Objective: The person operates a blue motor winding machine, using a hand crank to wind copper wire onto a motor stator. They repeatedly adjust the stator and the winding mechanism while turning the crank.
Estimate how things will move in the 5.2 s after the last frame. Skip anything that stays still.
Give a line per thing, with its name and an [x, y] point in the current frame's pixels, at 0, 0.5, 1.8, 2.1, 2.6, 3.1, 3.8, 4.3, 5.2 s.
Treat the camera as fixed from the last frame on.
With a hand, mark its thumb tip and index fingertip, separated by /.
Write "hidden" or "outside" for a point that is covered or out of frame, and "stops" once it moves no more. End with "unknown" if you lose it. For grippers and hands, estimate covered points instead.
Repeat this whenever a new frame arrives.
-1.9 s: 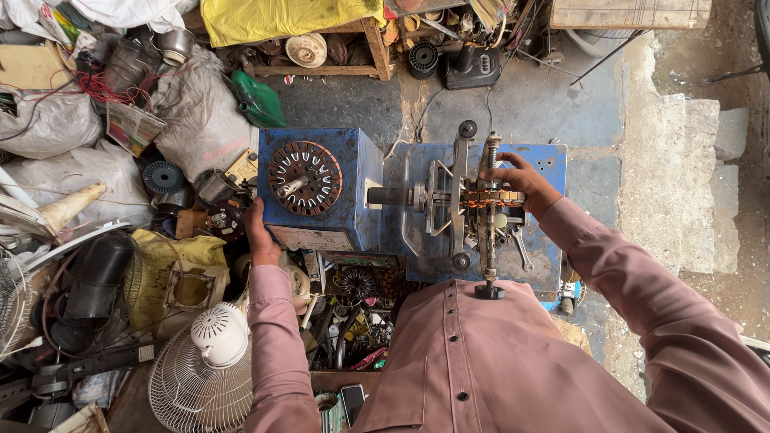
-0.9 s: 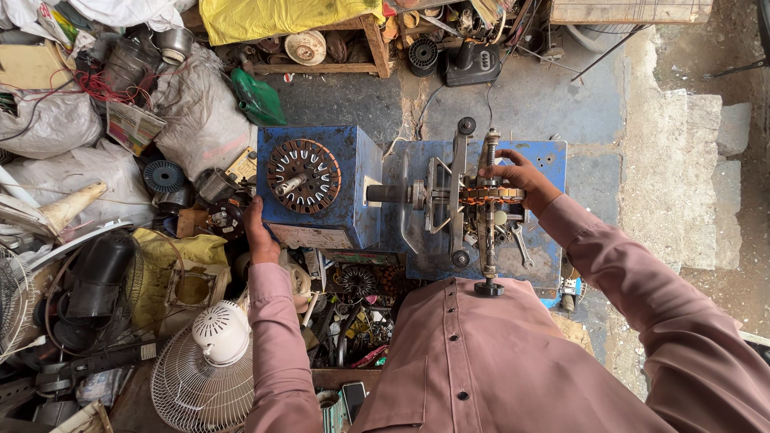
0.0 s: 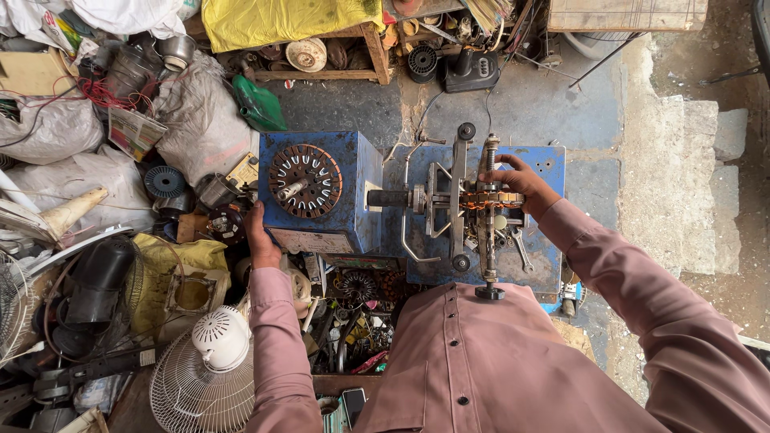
copper-wound motor stator: [493, 200] [482, 201] [524, 206] [517, 208] [513, 206] [508, 203] [493, 203] [501, 200] [499, 200]
left hand: [257, 204]/[265, 200] [256, 201]/[257, 198] [506, 222]/[494, 224] [516, 178]/[507, 174] [509, 149]/[505, 154] [502, 138]/[501, 144] [509, 144]/[505, 143] [205, 225]/[185, 218] [395, 284]/[388, 279]
right hand: [482, 179]/[489, 160] [495, 200]/[513, 182] [518, 229]/[524, 214] [507, 242]/[519, 223] [554, 195]/[545, 195] [521, 190]/[528, 185] [499, 202]/[489, 196] [522, 147]/[497, 162] [488, 182]/[494, 166]

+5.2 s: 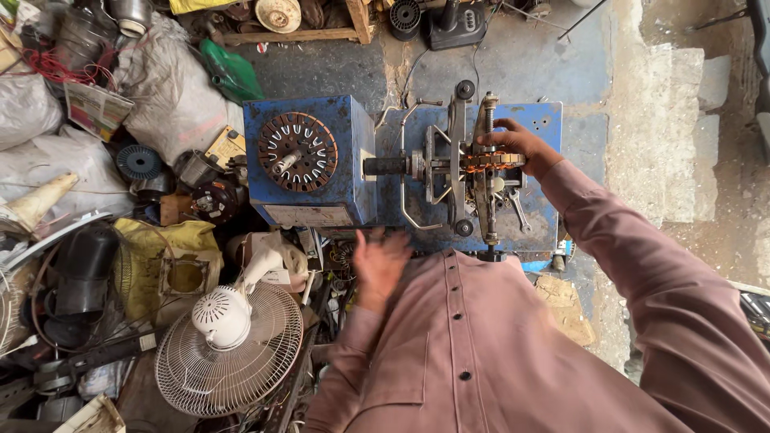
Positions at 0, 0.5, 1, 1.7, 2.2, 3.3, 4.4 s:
left hand: [392, 250]/[384, 246] [386, 231]/[395, 236] [373, 227]/[384, 230] [239, 181]/[245, 175] [240, 188]/[248, 180] [241, 179]/[251, 169] [241, 179]/[246, 171]

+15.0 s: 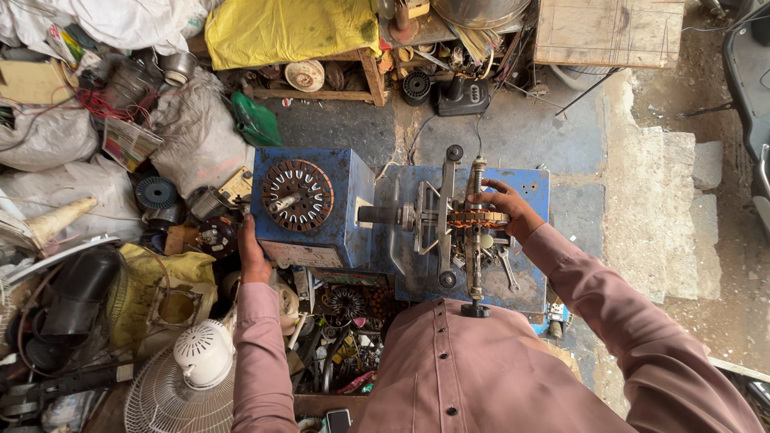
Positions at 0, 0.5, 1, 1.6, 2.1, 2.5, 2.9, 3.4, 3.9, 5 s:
copper-wound motor stator: [478, 219] [478, 220] [478, 220] [478, 220] [478, 219] [480, 220] [503, 222] stops
left hand: [247, 218]/[258, 210] [246, 218]/[257, 210] [245, 219]/[257, 210] [246, 219]/[256, 210] [245, 218]/[257, 209] [246, 212]/[256, 217] [394, 243]/[392, 238] [489, 210]/[484, 211] [492, 223]/[484, 226] [479, 186]/[482, 187]
right hand: [473, 200]/[479, 182] [473, 200]/[479, 183] [474, 200]/[478, 182] [474, 200]/[479, 184] [474, 200]/[481, 183] [491, 216]/[515, 195] [501, 231]/[535, 200] [524, 220]/[520, 210] [516, 205]/[505, 214] [488, 249]/[492, 233]

